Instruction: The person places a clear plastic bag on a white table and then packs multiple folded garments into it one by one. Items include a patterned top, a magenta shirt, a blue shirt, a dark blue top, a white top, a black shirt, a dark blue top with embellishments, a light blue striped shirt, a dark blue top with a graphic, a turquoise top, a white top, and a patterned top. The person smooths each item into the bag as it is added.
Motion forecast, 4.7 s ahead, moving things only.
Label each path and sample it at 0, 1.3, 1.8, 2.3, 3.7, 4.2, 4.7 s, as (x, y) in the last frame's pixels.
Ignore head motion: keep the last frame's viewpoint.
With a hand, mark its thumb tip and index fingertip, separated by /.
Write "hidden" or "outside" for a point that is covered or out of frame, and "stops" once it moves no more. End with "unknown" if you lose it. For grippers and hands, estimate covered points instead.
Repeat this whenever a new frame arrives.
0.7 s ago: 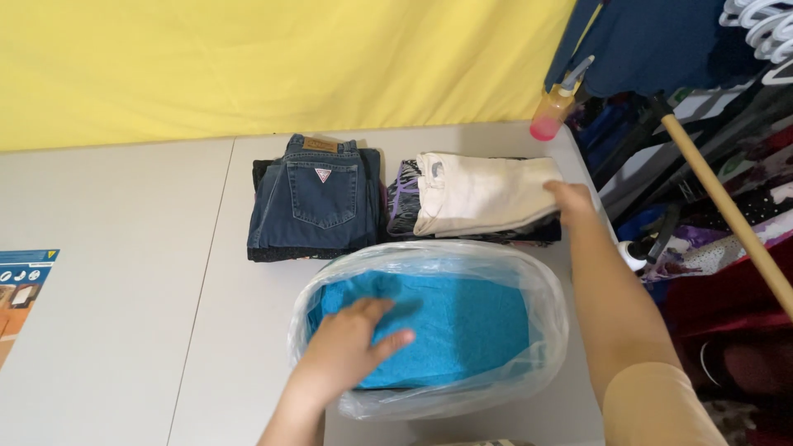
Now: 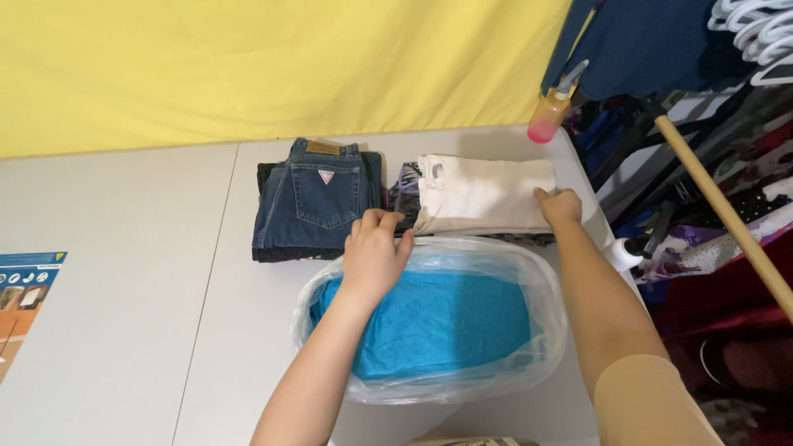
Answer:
folded white garment: (484, 195) (494, 208) (441, 313) (438, 322) (438, 336) (441, 316) (446, 315)
clear plastic bag: (429, 322) (429, 322) (429, 322) (429, 322) (444, 310) (432, 316) (431, 319)
left hand: (411, 237)/(401, 222) (388, 234)/(438, 221) (384, 299)/(368, 268) (385, 310)/(345, 264) (362, 239)/(353, 226) (376, 308)/(358, 273) (365, 331)/(337, 305)
right hand: (536, 194)/(555, 197) (611, 126)/(548, 107) (534, 296)/(543, 289) (515, 297)/(528, 292) (401, 298)/(394, 265) (370, 321)/(365, 287) (363, 319)/(357, 284)

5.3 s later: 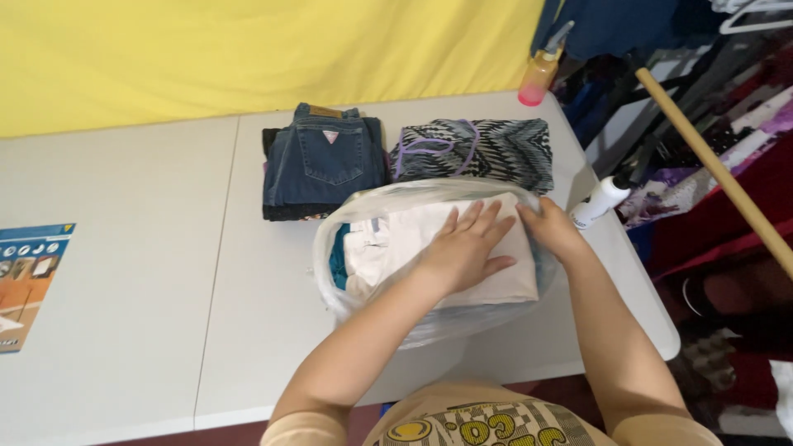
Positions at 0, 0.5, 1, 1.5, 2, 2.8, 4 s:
black-and-gray patterned top with purple trim: (472, 152) (472, 152) (472, 152) (472, 152) (472, 152) (467, 164) (508, 87)
left hand: (507, 262)/(506, 220) (512, 282)/(509, 218) (499, 286)/(509, 222) (406, 232)/(393, 207) (399, 233)/(384, 210) (382, 188)/(379, 182) (506, 156)/(507, 138)
right hand: (518, 206)/(531, 205) (523, 210)/(552, 199) (550, 244)/(565, 215) (480, 248)/(485, 207) (512, 199)/(511, 188) (524, 155)/(535, 160) unknown

